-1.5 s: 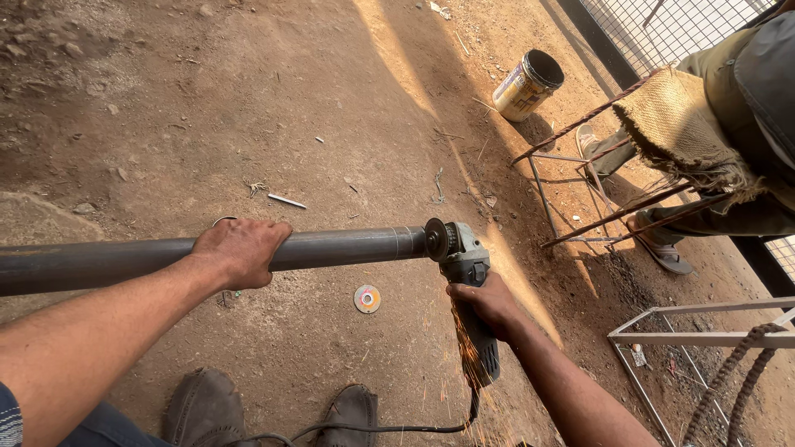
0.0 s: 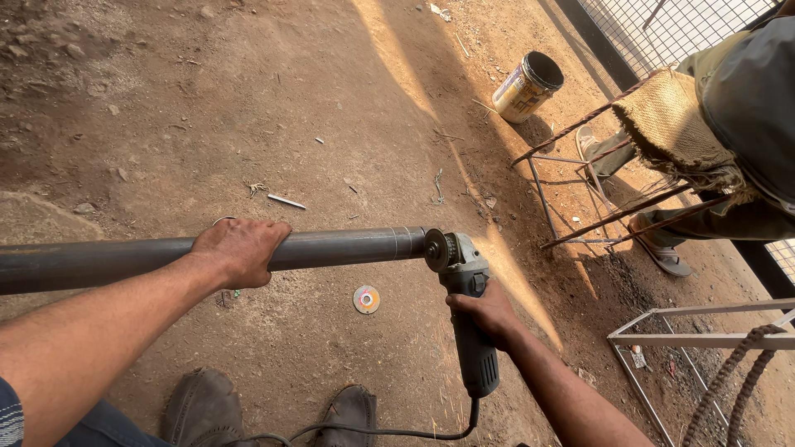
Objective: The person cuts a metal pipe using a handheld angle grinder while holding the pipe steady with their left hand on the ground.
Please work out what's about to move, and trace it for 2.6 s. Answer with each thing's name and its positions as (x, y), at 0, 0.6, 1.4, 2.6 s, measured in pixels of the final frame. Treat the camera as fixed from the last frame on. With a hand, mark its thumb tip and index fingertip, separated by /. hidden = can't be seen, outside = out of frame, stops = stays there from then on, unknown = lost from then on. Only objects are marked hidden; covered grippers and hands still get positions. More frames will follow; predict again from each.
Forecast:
angle grinder: (470, 310) (470, 311) (467, 344) (479, 305)
gray metal pipe: (211, 257) (212, 257) (208, 259) (240, 256)
right hand: (449, 302)/(457, 293) (448, 303)/(460, 291) (444, 336)/(454, 328) (478, 287)/(472, 294)

